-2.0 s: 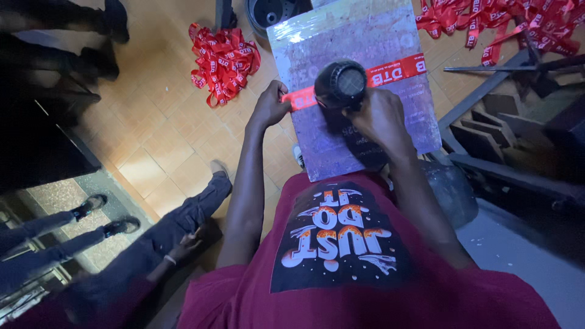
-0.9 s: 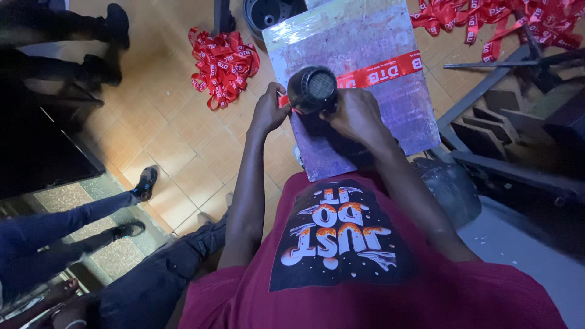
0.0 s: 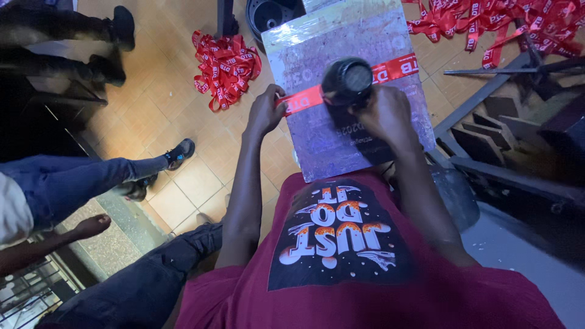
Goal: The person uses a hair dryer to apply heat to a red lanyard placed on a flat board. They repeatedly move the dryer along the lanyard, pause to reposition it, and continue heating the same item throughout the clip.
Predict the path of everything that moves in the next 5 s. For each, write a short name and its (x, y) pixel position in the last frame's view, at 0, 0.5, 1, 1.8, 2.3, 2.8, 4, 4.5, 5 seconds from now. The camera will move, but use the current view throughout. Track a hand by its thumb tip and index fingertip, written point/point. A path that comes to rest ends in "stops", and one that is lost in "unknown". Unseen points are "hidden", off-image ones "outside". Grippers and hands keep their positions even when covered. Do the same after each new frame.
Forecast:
black hair dryer: (347, 83) (344, 84) (347, 85) (351, 84) (366, 82) (339, 93) (352, 80) (371, 78) (363, 81)
red printed lanyard: (320, 94) (371, 76) (374, 76) (378, 74) (335, 90) (365, 78) (381, 74) (340, 88) (333, 90)
left hand: (285, 105)/(282, 94) (305, 100)/(300, 87) (309, 100)/(300, 86) (310, 97)/(300, 84) (307, 98)/(299, 85) (307, 94)/(298, 85) (314, 97)/(308, 88) (309, 94)/(302, 88) (308, 93)/(302, 86)
right hand: (354, 110)/(365, 102) (351, 107)/(361, 100) (355, 107)/(364, 102) (356, 107)/(367, 102) (371, 108)/(382, 103) (347, 114)/(356, 110) (358, 104)/(370, 98) (375, 101)/(385, 98) (370, 105)/(378, 100)

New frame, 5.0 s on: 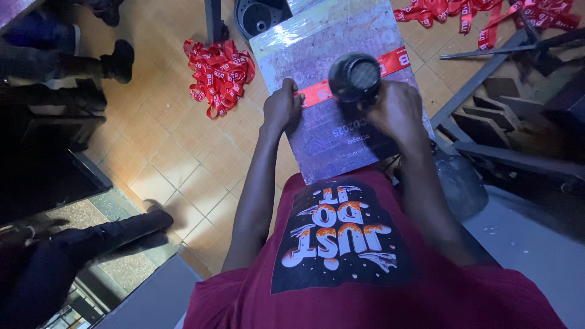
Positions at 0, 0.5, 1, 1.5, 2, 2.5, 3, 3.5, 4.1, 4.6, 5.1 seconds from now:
black hair dryer: (356, 80) (344, 88) (363, 69) (325, 87) (341, 85) (301, 107) (281, 114) (262, 114) (246, 118) (242, 125) (295, 112)
red printed lanyard: (326, 90) (371, 71) (333, 87) (353, 78) (312, 95) (277, 104) (259, 111) (241, 114) (229, 109) (234, 112) (267, 104)
purple stained flat board: (342, 87) (342, 87) (342, 87) (328, 90) (304, 98) (268, 107) (256, 111) (240, 112) (241, 108) (252, 109) (279, 101)
left hand: (302, 96)/(295, 89) (304, 97)/(296, 89) (302, 98)/(293, 91) (293, 99)/(284, 92) (271, 105)/(263, 98) (241, 110)/(232, 103) (227, 110)/(215, 104) (208, 110)/(197, 102) (200, 110)/(192, 100) (210, 115)/(203, 105) (237, 108)/(227, 98)
right hand: (364, 104)/(373, 98) (352, 112)/(362, 104) (367, 96)/(379, 91) (335, 110)/(345, 102) (346, 112)/(357, 109) (309, 131)/(316, 131) (282, 136)/(296, 129) (268, 135)/(279, 132) (240, 139)/(254, 138) (234, 143)/(249, 142) (285, 132)/(299, 134)

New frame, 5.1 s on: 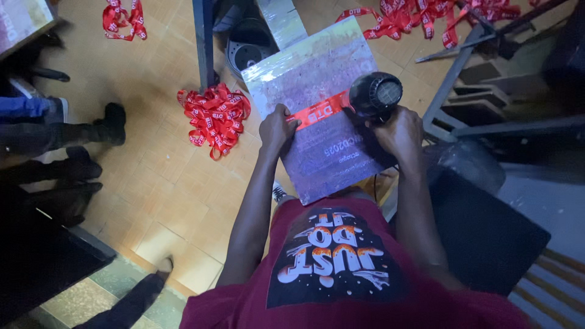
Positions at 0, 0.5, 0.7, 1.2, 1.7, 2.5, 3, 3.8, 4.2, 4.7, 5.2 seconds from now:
black hair dryer: (376, 97) (422, 67) (436, 62) (447, 53) (450, 39) (443, 37) (420, 59) (405, 72) (409, 59) (410, 61) (402, 67)
red printed lanyard: (328, 108) (372, 82) (383, 77) (384, 79) (383, 72) (388, 69) (374, 82) (363, 88) stops
purple stained flat board: (324, 110) (355, 91) (367, 87) (361, 90) (352, 91) (351, 90) (340, 98) stops
left hand: (299, 121)/(286, 114) (346, 101)/(331, 96) (358, 98)/(343, 96) (363, 96)/(348, 90) (341, 100)/(334, 99) (365, 90)/(352, 85) (358, 95)/(344, 91) (347, 102)/(336, 95) (346, 101)/(333, 95) (344, 99)/(334, 95) (351, 97)/(341, 90)
right hand: (372, 119)/(383, 118) (415, 95)/(427, 87) (430, 86)/(442, 80) (445, 76)/(455, 72) (446, 64)/(462, 58) (449, 60)/(457, 50) (431, 78)/(437, 70) (409, 92)/(420, 87) (414, 81)/(425, 77) (423, 79)/(428, 75) (414, 84)/(419, 80)

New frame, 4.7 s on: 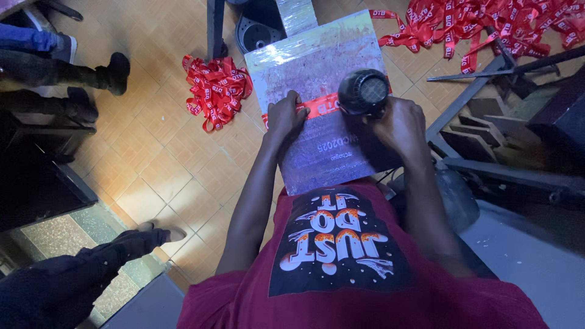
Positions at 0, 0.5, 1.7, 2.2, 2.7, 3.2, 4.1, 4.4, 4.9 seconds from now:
black hair dryer: (364, 94) (355, 97) (373, 91) (345, 106) (361, 101) (368, 86) (365, 102) (369, 100) (343, 103)
red printed lanyard: (329, 104) (324, 104) (334, 104) (315, 109) (329, 106) (330, 104) (330, 105) (331, 107) (312, 110)
left hand: (307, 109)/(298, 102) (313, 110)/(305, 100) (306, 111)/(299, 102) (307, 110)/(298, 102) (308, 110)/(298, 101) (307, 109)/(298, 101) (320, 108)/(313, 99) (303, 110)/(298, 105) (304, 113)/(297, 103)
right hand: (370, 117)/(379, 114) (360, 119)/(370, 116) (376, 117)/(387, 114) (353, 130)/(362, 121) (369, 124)/(377, 121) (369, 111)/(382, 109) (365, 124)/(378, 123) (368, 122)/(380, 121) (353, 125)/(359, 118)

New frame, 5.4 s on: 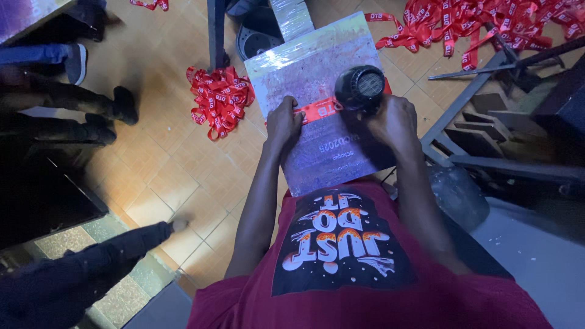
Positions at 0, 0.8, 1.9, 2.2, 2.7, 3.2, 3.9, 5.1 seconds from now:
black hair dryer: (360, 90) (360, 90) (361, 96) (338, 106) (355, 97) (352, 101) (366, 92) (370, 91)
red printed lanyard: (327, 108) (328, 108) (329, 107) (311, 112) (325, 109) stops
left hand: (303, 114)/(295, 105) (303, 113)/(295, 106) (302, 113)/(295, 105) (303, 113)/(295, 105) (303, 113)/(295, 105) (303, 114)/(296, 105) (282, 122)/(276, 118) (306, 116)/(297, 105)
right hand: (366, 113)/(372, 111) (369, 111)/(376, 110) (366, 121)/(376, 116) (346, 126)/(354, 119) (359, 120)/(370, 118) (356, 119)/(369, 117) (366, 121)/(381, 116) (365, 117)/(380, 114)

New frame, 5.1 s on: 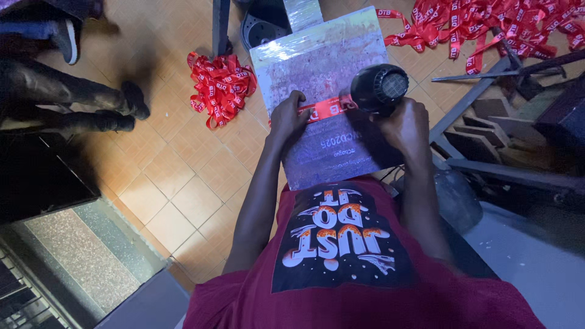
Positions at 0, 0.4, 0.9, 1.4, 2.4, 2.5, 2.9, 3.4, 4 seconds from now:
black hair dryer: (379, 90) (379, 91) (360, 95) (364, 95) (354, 107) (363, 103) (373, 99) (368, 105) (356, 103)
right hand: (372, 115)/(388, 114) (372, 117)/(387, 114) (362, 119)/(371, 115) (362, 118)/(377, 116) (362, 128)/(372, 123) (369, 128)/(378, 123) (378, 123)/(387, 119) (386, 123)/(385, 124) (364, 125)/(373, 120)

